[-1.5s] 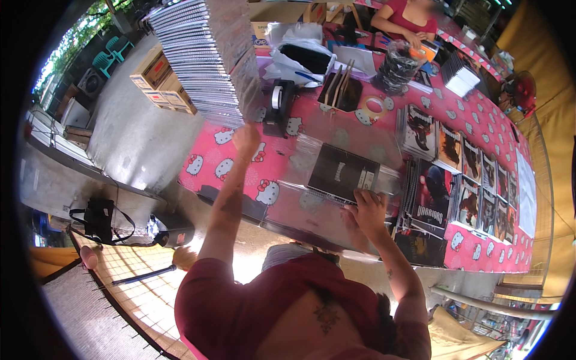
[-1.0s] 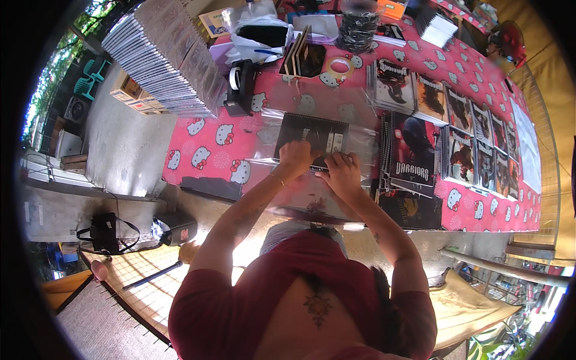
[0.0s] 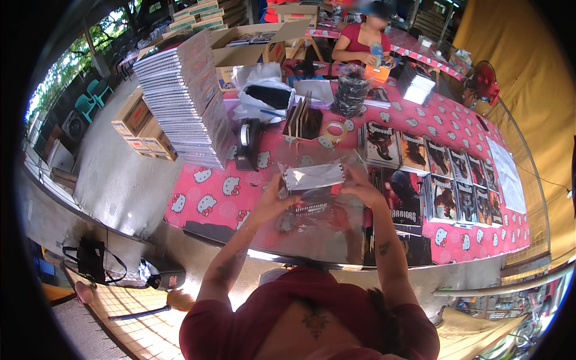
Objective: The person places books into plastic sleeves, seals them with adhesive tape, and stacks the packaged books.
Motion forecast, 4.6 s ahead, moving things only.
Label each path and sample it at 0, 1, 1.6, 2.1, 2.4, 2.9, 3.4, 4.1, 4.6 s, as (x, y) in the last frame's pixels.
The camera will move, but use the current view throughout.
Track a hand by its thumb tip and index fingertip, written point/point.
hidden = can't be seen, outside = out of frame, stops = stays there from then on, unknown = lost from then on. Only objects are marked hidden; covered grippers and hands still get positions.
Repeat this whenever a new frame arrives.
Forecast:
stack of Warriors spiral notebooks: (313, 186) (302, 184) (297, 183) (307, 189) stops
clear plastic wrapping sheet: (313, 180) (301, 178) (297, 176) (307, 179) (309, 181) (310, 178) (310, 181) stops
left hand: (295, 194)/(287, 170) (241, 151)/(241, 151) (288, 160)/(295, 149) (314, 162)/(316, 161) (321, 172)/(331, 156) (298, 136)/(298, 132) (293, 169)/(299, 156) (300, 182)/(303, 165) (311, 162)/(309, 161)
right hand: (342, 181)/(341, 169) (291, 183)/(294, 156) (284, 179)/(288, 159) (329, 203)/(327, 179) (320, 199)/(317, 182) (317, 154)/(315, 148) (318, 154)/(311, 144) (321, 187)/(322, 174) (323, 173)/(322, 163)

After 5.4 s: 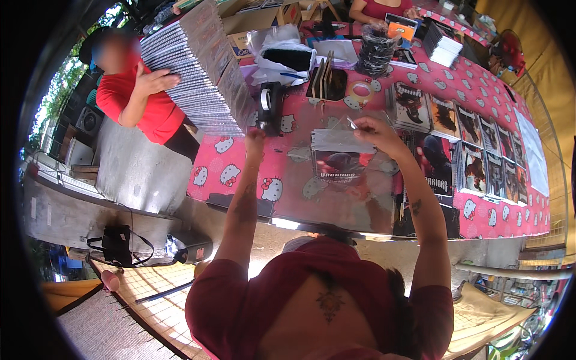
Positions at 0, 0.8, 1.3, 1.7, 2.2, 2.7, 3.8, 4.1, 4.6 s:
stack of Warriors spiral notebooks: (343, 153) (340, 154) (358, 147) (354, 150) (347, 148) (348, 147) (356, 150) (360, 150) (356, 150)
clear plastic wrapping sheet: (343, 149) (341, 151) (358, 147) (355, 145) (348, 144) (349, 142) (358, 145) (362, 146) (357, 147)
left hand: (261, 130)/(260, 129) (337, 136)/(340, 137) (347, 158)/(335, 131) (333, 136)/(326, 117) (264, 116)/(265, 115) (300, 120)/(306, 112) (367, 138)/(372, 107) (354, 146)/(365, 136) (343, 144)/(353, 129)
right hand: (355, 134)/(353, 127) (357, 133)/(360, 116) (356, 171)/(340, 163) (370, 157)/(374, 136) (329, 144)/(335, 126) (327, 144)/(335, 122) (361, 161)/(363, 136) (353, 126)/(362, 120) (367, 152)/(365, 119)

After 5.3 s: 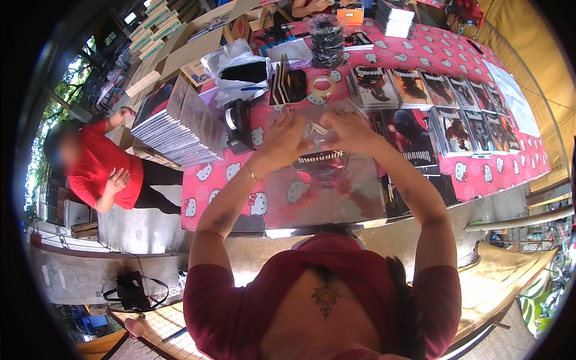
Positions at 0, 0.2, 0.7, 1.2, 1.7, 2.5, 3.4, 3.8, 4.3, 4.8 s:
stack of Warriors spiral notebooks: (320, 146) (316, 148) (316, 149) (319, 149) (319, 148) (175, 129) (181, 124) stops
clear plastic wrapping sheet: (320, 142) (316, 144) (316, 148) (319, 147) (319, 148) (175, 129) (181, 124) stops
stack of Warriors spiral notebooks: (412, 138) (412, 138) (412, 138) (412, 138) (412, 138) (408, 139) (408, 140) (408, 138) (356, 163) (334, 176)
left hand: (310, 141)/(304, 126) (310, 131)/(310, 132) (228, 137)/(228, 138) (283, 123)/(281, 120) (286, 128)/(296, 123) (162, 133)/(166, 140) (386, 148)/(378, 144) (378, 152)/(375, 142) (330, 181)/(318, 154) (324, 193)/(308, 160)
right hand: (327, 143)/(325, 127) (322, 138)/(321, 126) (322, 134)/(322, 125) (326, 134)/(325, 125) (334, 132)/(340, 110) (422, 135)/(425, 140) (420, 134)/(419, 131) (417, 131)/(427, 118) (418, 144)/(374, 133) (345, 191)/(369, 149)

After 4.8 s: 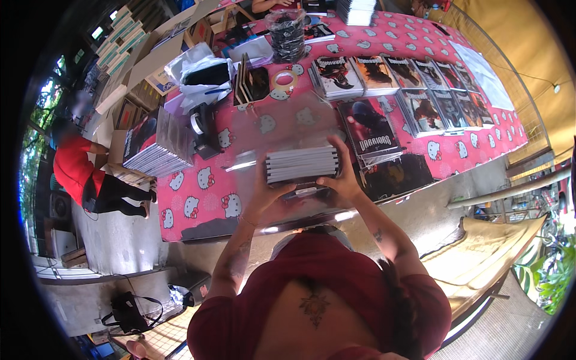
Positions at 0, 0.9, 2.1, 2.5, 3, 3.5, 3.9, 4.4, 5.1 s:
stack of Warriors spiral notebooks: (302, 167) (302, 164) (287, 153) stops
left hand: (295, 186)/(275, 155) (307, 189)/(285, 144) (275, 151)/(264, 161) (267, 151)/(259, 160) (264, 213)/(265, 208) (245, 151)/(245, 152) (276, 114)/(277, 112) (277, 112)/(277, 104) (286, 155)/(286, 150)
right hand: (315, 182)/(335, 137) (315, 183)/(325, 144) (314, 146)/(315, 152) (327, 153)/(329, 150) (328, 205)/(328, 199) (278, 196)/(276, 174) (276, 197)/(273, 175) (279, 193)/(274, 173) (278, 190)/(276, 168)

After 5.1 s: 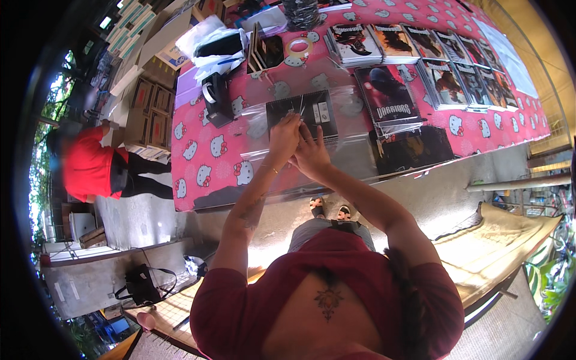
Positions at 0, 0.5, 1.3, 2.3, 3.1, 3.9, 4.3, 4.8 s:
stack of Warriors spiral notebooks: (301, 118) (301, 118) (301, 118) (299, 119) (282, 105) (276, 107) (278, 102) (276, 108)
clear plastic wrapping sheet: (301, 122) (299, 123) (297, 122) (300, 120) (281, 100) (274, 101) stops
left hand: (299, 122)/(299, 116) (298, 130)/(299, 116) (208, 115)/(209, 118) (299, 131)/(285, 138) (233, 115)/(229, 108) (229, 102)/(229, 93) (235, 79)/(240, 72) (252, 87)/(254, 81)
right hand: (291, 158)/(288, 136) (299, 143)/(299, 121) (313, 147)/(309, 130) (307, 146)/(306, 126) (305, 67)/(297, 51) (247, 110)/(250, 93) (307, 79)/(312, 45) (307, 118)/(287, 99)

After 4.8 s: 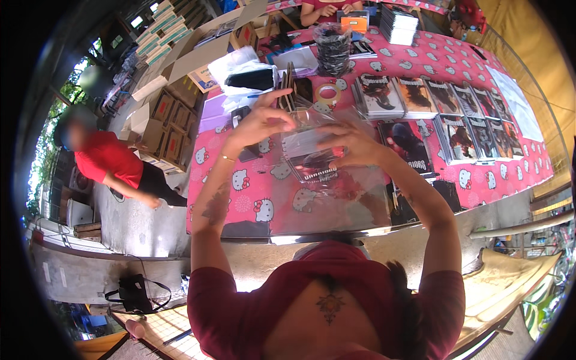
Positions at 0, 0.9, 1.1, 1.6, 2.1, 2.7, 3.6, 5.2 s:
stack of Warriors spiral notebooks: (311, 157) (316, 152) (316, 152) (321, 157) (315, 155) (318, 154) (315, 155) (327, 151)
clear plastic wrapping sheet: (311, 148) (314, 142) (314, 144) (319, 152) (314, 150) (318, 151) (315, 151) (327, 144)
left hand: (290, 132)/(292, 127) (290, 93)/(294, 80) (290, 138)/(295, 120) (302, 159)/(304, 142) (303, 142)/(300, 127) (242, 140)/(243, 141) (230, 162)/(225, 162) (288, 177)/(275, 153)
right hand: (336, 168)/(319, 148) (312, 119)/(306, 109) (313, 116)/(304, 104) (325, 154)/(321, 142) (320, 138)/(321, 128) (325, 131)/(324, 127) (322, 135)/(321, 127) (340, 168)/(340, 149)

